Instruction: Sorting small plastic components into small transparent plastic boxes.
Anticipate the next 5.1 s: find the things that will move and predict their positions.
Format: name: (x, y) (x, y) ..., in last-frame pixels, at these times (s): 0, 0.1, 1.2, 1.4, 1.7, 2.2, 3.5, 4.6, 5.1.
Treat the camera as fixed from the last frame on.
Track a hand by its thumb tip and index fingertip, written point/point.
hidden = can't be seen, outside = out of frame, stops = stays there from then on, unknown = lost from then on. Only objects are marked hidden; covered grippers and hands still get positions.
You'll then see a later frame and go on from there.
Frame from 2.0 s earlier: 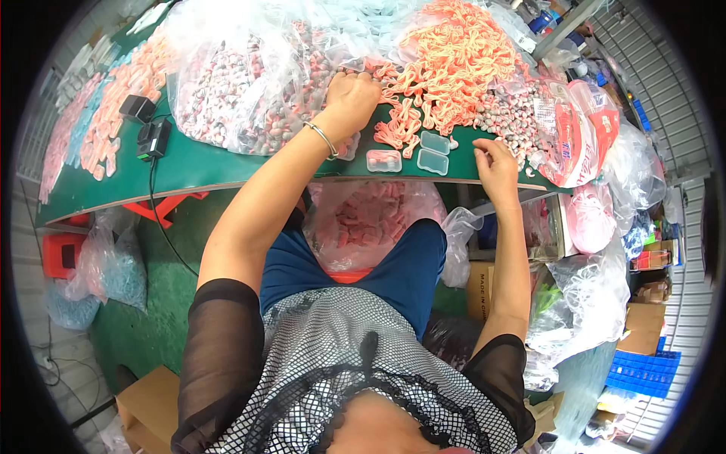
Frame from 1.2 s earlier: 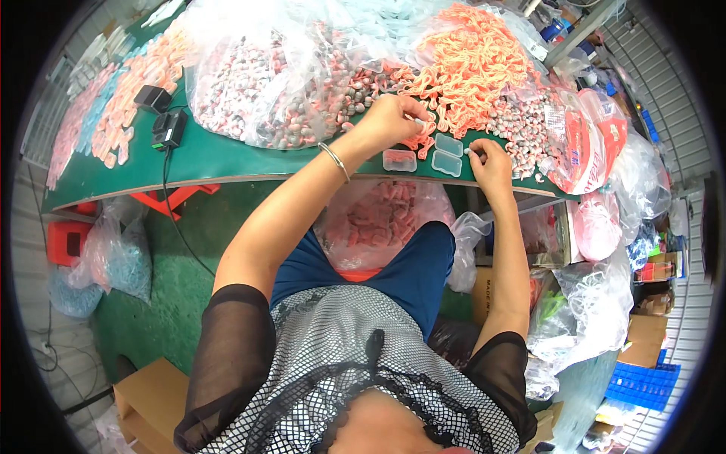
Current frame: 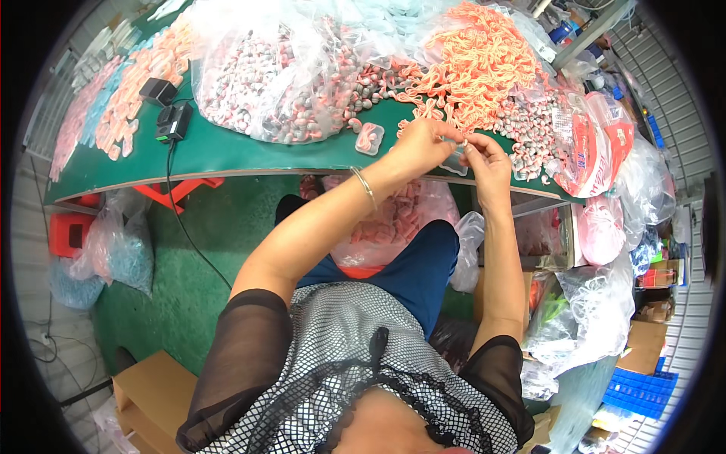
left hand: (452, 147)/(455, 142) (432, 125)/(434, 119) (380, 104)/(382, 100) (420, 128)/(422, 123) (451, 161)/(452, 157) (449, 169)/(453, 156) (442, 174)/(448, 156) (442, 171)/(451, 159) (446, 175)/(453, 145)
right hand: (466, 146)/(465, 137) (470, 145)/(469, 136) (470, 161)/(473, 155) (465, 163)/(470, 160) (461, 165)/(463, 160) (464, 163)/(465, 157) (469, 152)/(470, 150) (473, 155)/(472, 146) (475, 153)/(478, 148)

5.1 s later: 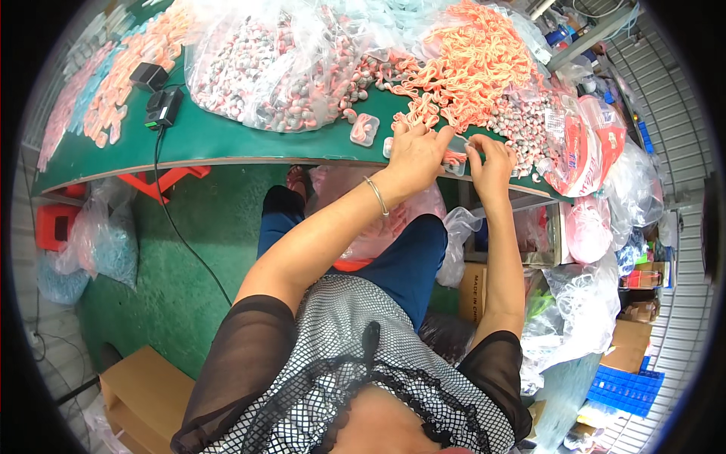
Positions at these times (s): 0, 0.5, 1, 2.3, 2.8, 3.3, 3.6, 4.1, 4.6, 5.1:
small clear plastic box: (455, 157) (458, 158) (453, 158) (443, 138) (428, 153) (408, 146) (399, 140) (392, 152) (393, 154) (380, 213)
small clear plastic box: (388, 148) (388, 148) hidden hidden hidden hidden hidden (390, 138) (397, 133) hidden
small clear plastic box: (364, 129) (364, 129) (364, 129) (364, 129) (364, 129) (364, 129) (364, 129) (368, 168) (371, 195) (373, 214)
left hand: (439, 168)/(448, 140) (441, 161)/(445, 147) (441, 166)/(442, 151) (433, 149)/(433, 124) (427, 161)/(427, 147) (410, 158)/(414, 140) (403, 152)/(403, 134) (378, 142)/(381, 128) (379, 150)/(391, 129) (370, 218)/(370, 216)
right hand: (468, 149)/(472, 143) (459, 169)/(465, 153) (457, 164)/(459, 151) (449, 155)/(464, 128) (436, 164)/(443, 146) (420, 161)/(425, 141) (413, 152)/(416, 135) (398, 167)/(405, 143) (397, 169)/(409, 136) (369, 228)/(378, 208)

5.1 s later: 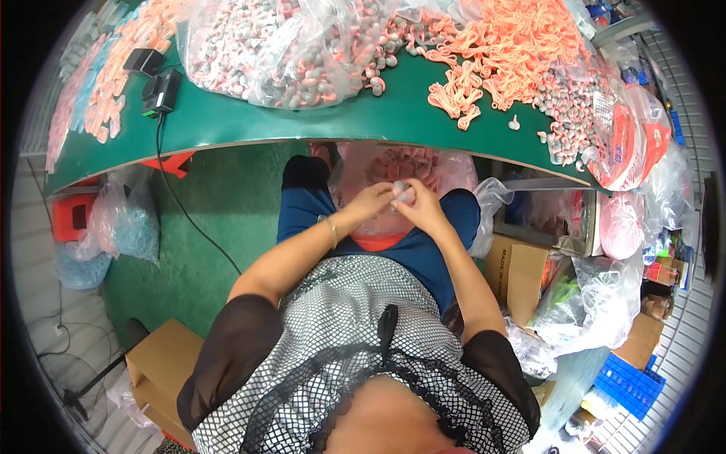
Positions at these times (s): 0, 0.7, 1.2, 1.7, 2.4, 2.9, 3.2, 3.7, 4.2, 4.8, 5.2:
small clear plastic box: hidden hidden hidden hidden (423, 21) (421, 77) (415, 118) (402, 121) (412, 114) stops
gray and pink earplug: (514, 123) (514, 123) (514, 123) (514, 123) (514, 123) (514, 123) (514, 123) (514, 123) (514, 123) (491, 122) (418, 132)
left hand: (395, 193)/(395, 190) (371, 193)/(372, 193) (400, 137)/(404, 123) (378, 98)/(379, 86) (380, 99)/(380, 90) (376, 99)/(379, 89) (374, 99)/(378, 91) (373, 103)/(373, 92) (371, 117)/(373, 110) (389, 115)/(383, 106) (408, 127)/(405, 119)
right hand: (394, 205)/(404, 182) (414, 196)/(415, 187) (439, 68)/(435, 59) (413, 22)/(412, 2) (447, 40)/(437, 11) (445, 91)/(435, 75) (442, 120)/(425, 110) (417, 145)/(419, 133) (430, 136)/(432, 121) (493, 121)/(494, 114) (429, 134)/(427, 124)

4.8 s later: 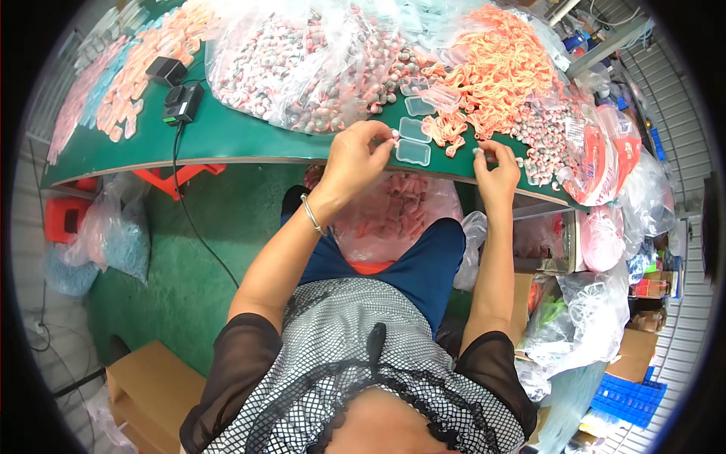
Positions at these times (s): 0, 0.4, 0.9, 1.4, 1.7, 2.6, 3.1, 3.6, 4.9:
small clear plastic box: (414, 142) (414, 142) (418, 141) (419, 148) (418, 148) (416, 147) (425, 153) (400, 151) (386, 149)
small clear plastic box: (442, 98) (442, 98) (442, 98) (442, 98) (442, 98) (442, 98) (442, 98) (442, 98) (473, 156)
gray and pink earplug: (395, 134) (400, 140) (406, 149) (411, 156) (409, 157) hidden hidden hidden hidden
gray and pink earplug: (479, 151) (418, 158) (420, 158) (422, 159) (420, 159) hidden hidden hidden hidden
coiled orange cord: (454, 146) (454, 148) (454, 149) (454, 151) (455, 148) (418, 153) hidden hidden hidden
left hand: (394, 143)/(389, 135) (409, 154)/(407, 147) (412, 163)/(411, 140) (411, 168)/(410, 144) (409, 170)/(407, 146) (410, 168)/(410, 144) (414, 158)/(413, 139) (392, 160)/(389, 145) (392, 125)/(395, 124)
right hand: (480, 151)/(482, 145) (427, 161)/(425, 153) (430, 159)/(424, 153) (462, 152)/(459, 144) (458, 153)/(457, 149) (432, 137)/(430, 124) (426, 164)/(427, 144) (426, 148)/(425, 134) (487, 138)/(486, 130)

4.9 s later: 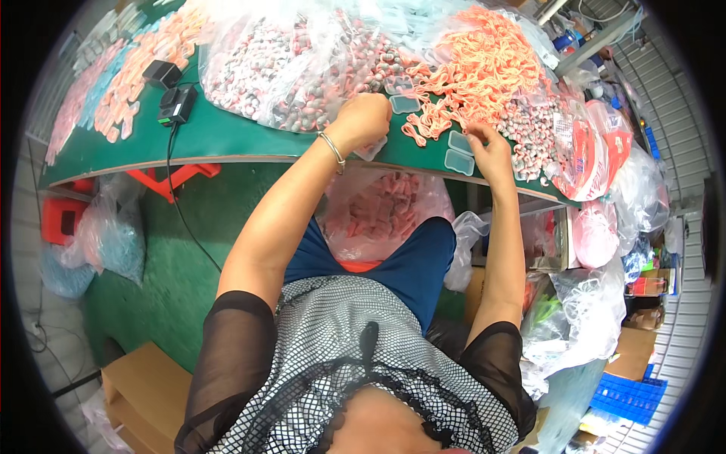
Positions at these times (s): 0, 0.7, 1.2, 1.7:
left hand: (377, 124)/(381, 123) (379, 124)/(382, 120) (441, 155)/(438, 149) (453, 162)/(448, 156)
right hand: (472, 135)/(471, 127) (469, 169)/(475, 166) (489, 149)/(496, 148) (472, 160)/(473, 157)

